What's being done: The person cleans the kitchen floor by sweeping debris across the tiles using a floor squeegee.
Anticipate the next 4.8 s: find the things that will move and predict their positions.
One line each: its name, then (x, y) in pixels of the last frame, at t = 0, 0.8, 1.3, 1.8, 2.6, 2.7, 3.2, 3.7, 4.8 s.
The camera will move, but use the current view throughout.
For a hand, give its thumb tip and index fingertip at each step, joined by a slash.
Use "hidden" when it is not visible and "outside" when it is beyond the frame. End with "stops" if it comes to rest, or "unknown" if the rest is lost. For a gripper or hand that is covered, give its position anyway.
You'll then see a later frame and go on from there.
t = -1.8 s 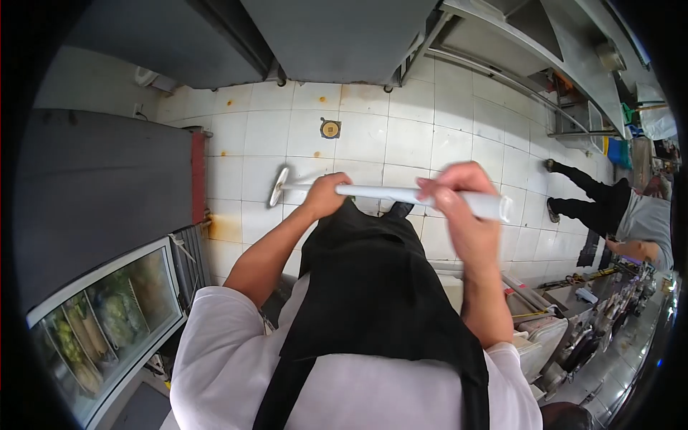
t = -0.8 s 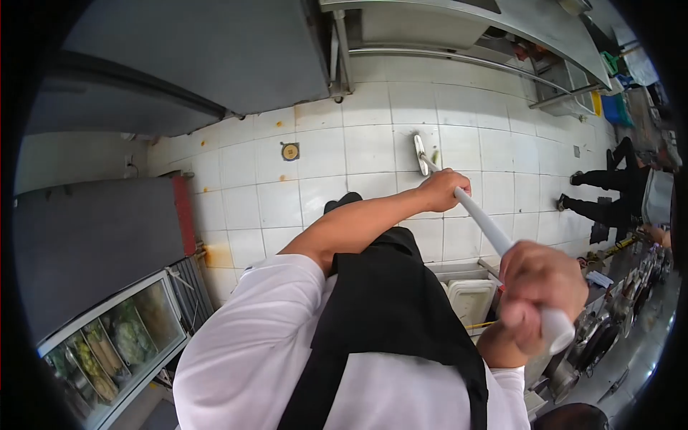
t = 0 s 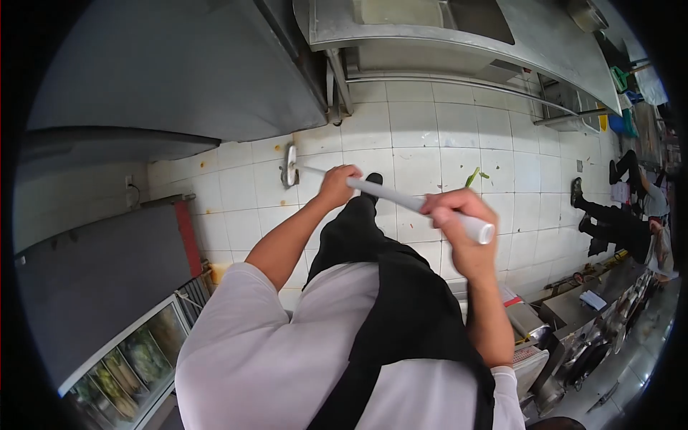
white long-handled floor squeegee: (360, 185) (478, 142) (585, 196) (574, 162) (562, 161) (576, 166) (545, 139) (573, 160) (602, 166)
left hand: (355, 178)/(358, 176) (451, 152)/(452, 152) (554, 202)/(553, 203) (537, 159)/(535, 159) (527, 157)/(527, 160) (541, 163)/(540, 165) (516, 129)/(514, 131) (539, 158)/(539, 160) (571, 176)/(569, 176)
right hand: (434, 211)/(433, 209) (597, 179)/(589, 185) (651, 230)/(641, 233) (627, 213)/(625, 211) (607, 210)/(602, 210) (621, 221)/(615, 221) (582, 188)/(579, 187) (619, 217)/(614, 215) (648, 193)/(647, 196)

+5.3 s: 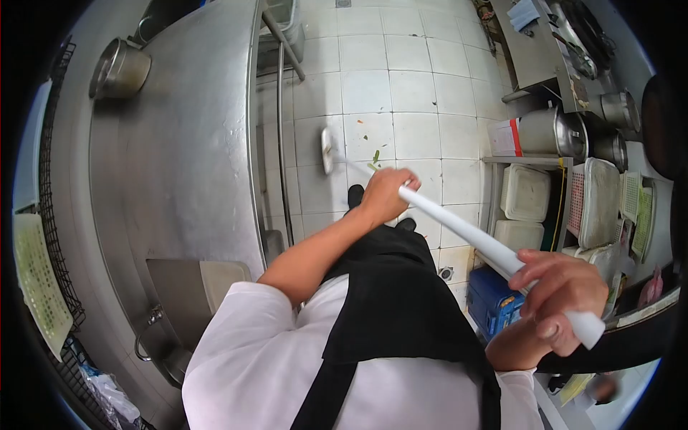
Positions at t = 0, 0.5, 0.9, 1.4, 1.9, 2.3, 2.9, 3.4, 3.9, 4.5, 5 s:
white long-handled floor squeegee: (410, 196) (451, 212) (499, 261) (486, 346) (493, 339) (512, 354) (504, 342) (498, 346) (495, 347) (497, 379) (496, 334)
left hand: (417, 184)/(411, 185) (420, 194)/(426, 188) (516, 248)/(510, 243) (517, 374)/(513, 368) (511, 367)/(503, 366) (525, 403)/(517, 394) (482, 383)/(483, 378) (483, 392)/(482, 385) (478, 393)/(480, 388) outside/(490, 425) (500, 384)/(497, 383)
right hand: (539, 345)/(539, 314) (541, 252)/(538, 248) (463, 272)/(483, 248) (462, 327)/(465, 325) (477, 321)/(481, 317) (494, 322)/(495, 320) (502, 317)/(504, 317) (490, 318)/(491, 320) (488, 316)/(489, 318) (479, 353)/(482, 353) (475, 306)/(480, 303)

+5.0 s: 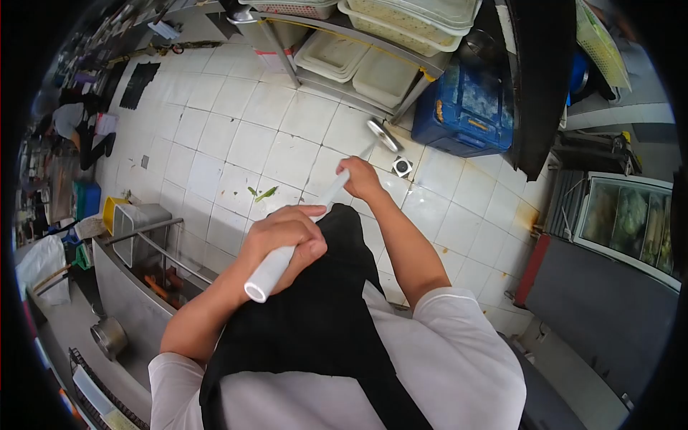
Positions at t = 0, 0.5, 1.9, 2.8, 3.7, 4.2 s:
white long-handled floor squeegee: (340, 181) (321, 184) (273, 198) (274, 206) (310, 203) (283, 219)
left hand: (324, 244)/(313, 250) (272, 256)/(265, 256) (231, 324)/(213, 308) (237, 374)/(213, 325) (224, 262)/(229, 265) (148, 334)/(169, 318)
right hand: (343, 180)/(341, 173) (334, 184)/(333, 181) (292, 193)/(284, 189) (287, 200)/(282, 196) (318, 188)/(319, 189) (287, 210)/(292, 207)

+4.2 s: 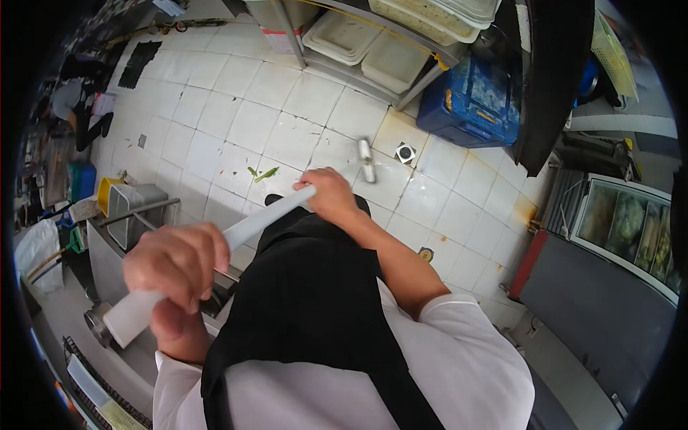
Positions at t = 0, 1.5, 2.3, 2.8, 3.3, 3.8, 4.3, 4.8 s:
white long-handled floor squeegee: (304, 195) (167, 201) (185, 129) (126, 81) (148, 77) (132, 74) (120, 103) (159, 86)
left hand: (161, 329)/(182, 305) (76, 241)/(92, 242) (101, 143)/(107, 148) unknown
right hand: (299, 188)/(304, 185) (208, 202)/(208, 202) (234, 136)/(233, 136) (163, 105)/(162, 106) (183, 96)/(185, 96) (175, 89)/(169, 91) (152, 122)/(148, 125) (204, 95)/(205, 96)

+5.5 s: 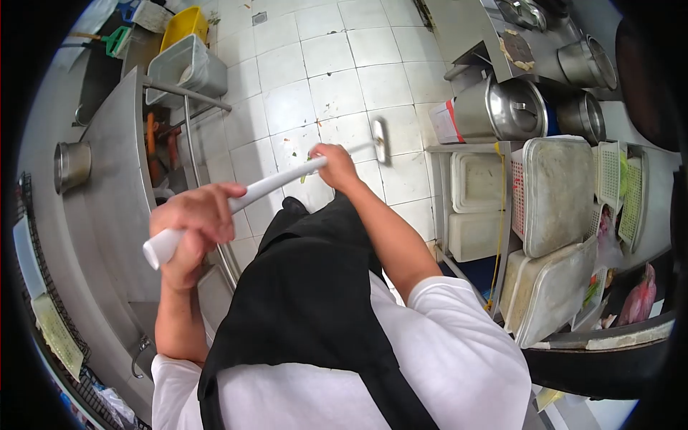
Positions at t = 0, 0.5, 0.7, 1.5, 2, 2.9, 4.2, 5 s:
white long-handled floor squeegee: (315, 164) (294, 191) (259, 178) (235, 246) (253, 134) (240, 169) (206, 101) (200, 52)
left hand: (194, 240)/(218, 236) (179, 290)/(197, 268) (163, 296)/(180, 276) (155, 324)/(162, 314) (153, 225)/(134, 166) (267, 184)/(261, 185) (237, 122)/(239, 122) (213, 75)/(217, 75)
right hand: (319, 160)/(314, 156) (306, 180)/(304, 179) (274, 165)/(273, 166) (273, 224)/(274, 225) (227, 135)/(228, 130) (217, 119)/(217, 119) (187, 26)/(189, 29) outside/(228, 1)

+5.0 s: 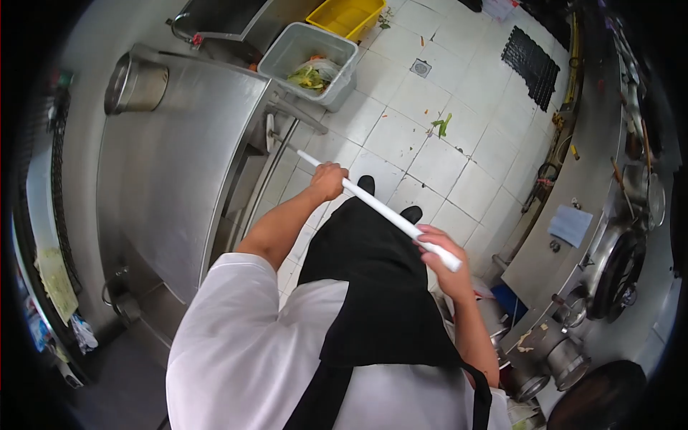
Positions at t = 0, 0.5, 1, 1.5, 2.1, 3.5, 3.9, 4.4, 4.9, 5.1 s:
white long-handled floor squeegee: (350, 186) (359, 182) (350, 177) (386, 214) (412, 237) (511, 219) (499, 134) (473, 226) (439, 155) (448, 127)
left hand: (341, 181)/(344, 181) (342, 180)/(347, 178) (334, 168)/(333, 159) (385, 213)/(386, 211) (423, 227)/(424, 223) (483, 189)/(484, 185) (529, 140)/(524, 134) (521, 213)/(516, 214) (491, 219)/(471, 199) (443, 161)/(437, 148)
right hand: (425, 256)/(422, 241) (426, 235)/(421, 226) (386, 230)/(387, 218) (450, 291)/(449, 293) (511, 425)/(510, 377) (620, 298)/(600, 295) (619, 229)/(630, 182) (451, 232)/(458, 230) (408, 147)/(409, 153) (409, 122)/(412, 131)

